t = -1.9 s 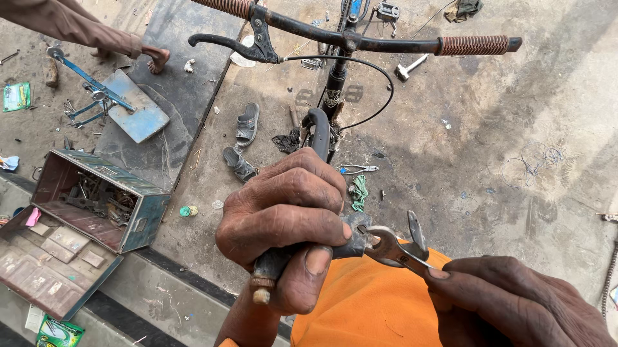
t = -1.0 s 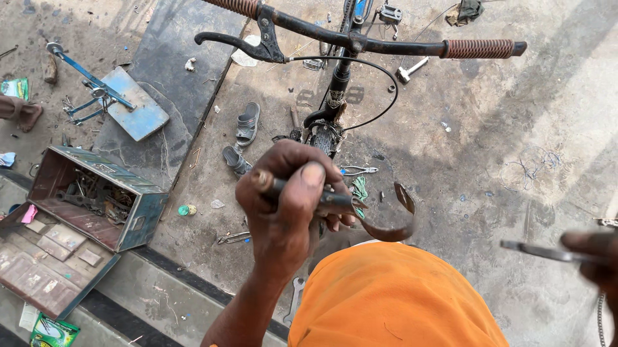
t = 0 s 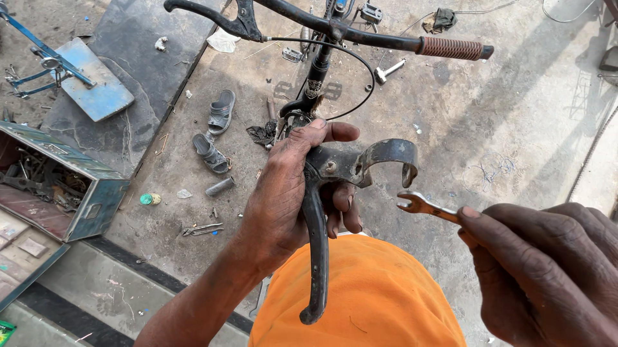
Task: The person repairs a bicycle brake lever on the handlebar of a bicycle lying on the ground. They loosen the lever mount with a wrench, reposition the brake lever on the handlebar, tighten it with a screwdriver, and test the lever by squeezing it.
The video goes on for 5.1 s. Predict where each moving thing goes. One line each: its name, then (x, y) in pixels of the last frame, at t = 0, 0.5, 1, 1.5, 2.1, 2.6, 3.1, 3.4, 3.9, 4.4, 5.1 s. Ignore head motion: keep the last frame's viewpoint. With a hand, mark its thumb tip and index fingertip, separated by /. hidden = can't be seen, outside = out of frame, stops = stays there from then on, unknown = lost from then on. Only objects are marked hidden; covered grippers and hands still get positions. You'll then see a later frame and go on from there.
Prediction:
black brake lever with clamp: (323, 183) (339, 188) (340, 186) (345, 186) (351, 184) (335, 183) (326, 182) (334, 184) (333, 179) (336, 175) (351, 174)
small open-ended wrench: (439, 212) (419, 188) (413, 188) (420, 187) (425, 186) (411, 193) (419, 199) (409, 185) (406, 178) (399, 173) (406, 175)
left hand: (314, 121)/(354, 135) (331, 127)/(360, 147) (332, 131)/(359, 151) (328, 130)/(359, 143) (336, 119)/(361, 142) (313, 116)/(338, 143) (301, 115)/(330, 141) (312, 121)/(337, 145) (305, 120)/(336, 139) (305, 116)/(332, 131) (332, 128)/(345, 135)
right hand: (460, 232)/(465, 210) (456, 230)/(432, 188) (472, 217)/(432, 189) (472, 206)/(438, 192) (462, 196)/(437, 185) (427, 196)/(423, 191) (437, 210)/(440, 204) (423, 193)/(419, 185) (423, 178)/(413, 175) (405, 178)/(405, 172) (426, 193)/(423, 178)

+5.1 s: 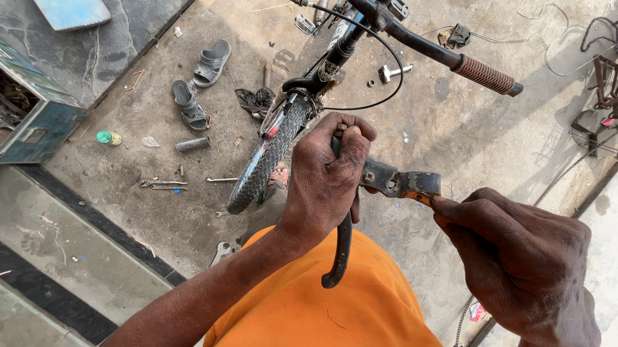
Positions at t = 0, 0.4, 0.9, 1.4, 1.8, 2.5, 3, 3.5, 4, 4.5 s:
black brake lever with clamp: (367, 183) (369, 182) (299, 88) (341, 122) (338, 128) (342, 135) (354, 150) (362, 72) (380, 57) (417, 55)
small open-ended wrench: (425, 200) (431, 202) (468, 199) (498, 179) (465, 179) (434, 107) (441, 117) (474, 124) (420, 155) (410, 91)
left hand: (361, 130)/(370, 140) (373, 137)/(380, 143) (285, 10)/(308, 20) (350, 64)/(359, 60) (351, 86)/(361, 80) (345, 94)/(367, 107) (371, 157)/(381, 136) (390, 91)/(394, 82) (393, 60)/(384, 48) (442, 58)/(422, 38)
right hand: (440, 223)/(443, 208) (439, 226)/(440, 208) (466, 205)/(473, 193) (485, 199)/(501, 175) (452, 196)/(472, 170) (424, 142)/(427, 122) (425, 138)/(426, 129) (464, 141)/(458, 127) (413, 169)/(409, 160) (409, 78)/(415, 69)

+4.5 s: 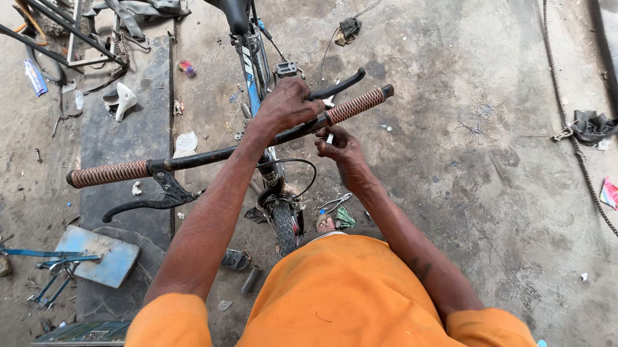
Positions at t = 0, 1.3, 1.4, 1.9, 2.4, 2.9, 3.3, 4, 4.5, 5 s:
black brake lever with clamp: (319, 99) (332, 107) (330, 118) (335, 127) (330, 128) (322, 131) stops
small open-ended wrench: (330, 139) hidden hidden (419, 195) (435, 220) (343, 205) stops
green-handled screwdriver: hidden hidden hidden hidden hidden (325, 276) (325, 276) (325, 282) (325, 286) (347, 288)
left hand: (325, 103)/(302, 103) (336, 101)/(325, 106) (339, 109)/(331, 113) (341, 116)/(334, 126) (286, 150)/(293, 136) outside outside (406, 315)/(406, 312) (406, 296)/(410, 290) (404, 304)/(412, 295)
right hand: (316, 140)/(318, 123) (340, 154)/(337, 145) (352, 166)/(349, 157) (398, 204)/(397, 186) (405, 216)/(406, 216) (421, 241)/(419, 239) (432, 251)/(429, 250) (397, 266)/(393, 267) (335, 276)/(327, 269) (355, 227)/(359, 225)

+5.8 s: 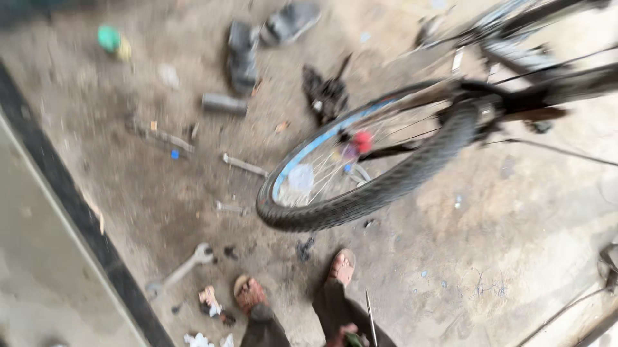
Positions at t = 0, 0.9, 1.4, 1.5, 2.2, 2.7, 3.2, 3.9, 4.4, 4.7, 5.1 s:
green-handled screwdriver: (369, 326) (615, 322) outside outside outside outside outside outside outside outside hidden
green rag: (353, 339) (399, 250) (396, 232) stops
left hand: (359, 297)/(353, 294) outside outside outside outside outside outside outside outside outside outside
right hand: (360, 305)/(355, 320) (506, 292)/(498, 283) (596, 203)/(583, 194) (603, 202)/(590, 191) outside (543, 240)/(530, 234) (525, 286)/(523, 284) outside outside outside outside

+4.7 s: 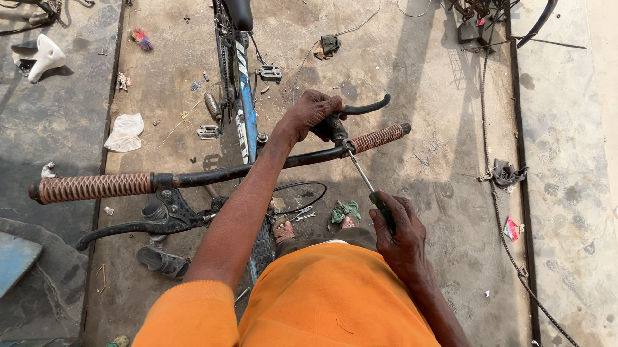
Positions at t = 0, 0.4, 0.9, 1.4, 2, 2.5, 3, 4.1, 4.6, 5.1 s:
green-handled screwdriver: (372, 191) (372, 185) (375, 170) (365, 145) (374, 173) (379, 189) (367, 189) (370, 171) (363, 142) (361, 129)
left hand: (344, 98)/(343, 112) (353, 123)/(341, 121) (360, 123)/(352, 116) (347, 126)/(336, 122) (345, 125)/(334, 124) (346, 130)/(339, 127) (348, 130)/(339, 128) (356, 125)/(351, 120) (354, 129)/(345, 122) (351, 130)/(340, 125)
right hand: (372, 211)/(380, 192) (370, 213)/(384, 199) (396, 175)/(393, 164) (372, 109)/(361, 105) (383, 183)/(396, 155) (405, 203)/(393, 191) (368, 214)/(372, 195) (398, 175)/(392, 162) (379, 99)/(367, 96) (359, 65)/(351, 76)

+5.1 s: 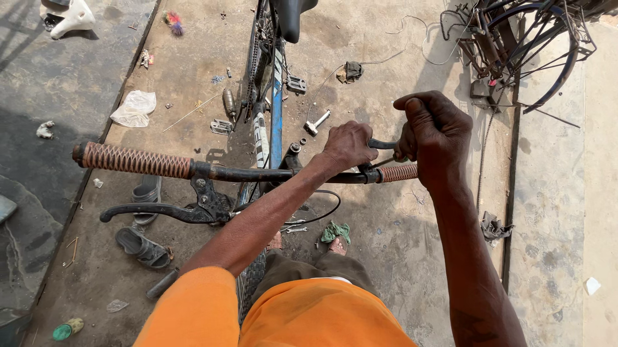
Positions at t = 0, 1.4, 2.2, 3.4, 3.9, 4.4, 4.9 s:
black brake lever with clamp: (370, 147) (370, 154) (374, 160) (381, 179) (386, 187) (364, 193) (364, 213)
green-handled screwdriver: (396, 157) (403, 202) (390, 201) (436, 227) (426, 184) (427, 184) (405, 210)
left hand: (371, 155)/(360, 149) (388, 152)/(368, 156) (389, 160)/(366, 160) (364, 183)/(374, 167) (385, 212)/(378, 181) (380, 170)/(357, 188) (377, 175)/(358, 181)
right hand: (409, 99)/(396, 106) (425, 220)/(440, 197) (393, 214)/(395, 205) (419, 245)/(428, 223) (427, 189)/(407, 190) (413, 186)/(404, 189) (392, 212)/(388, 211)

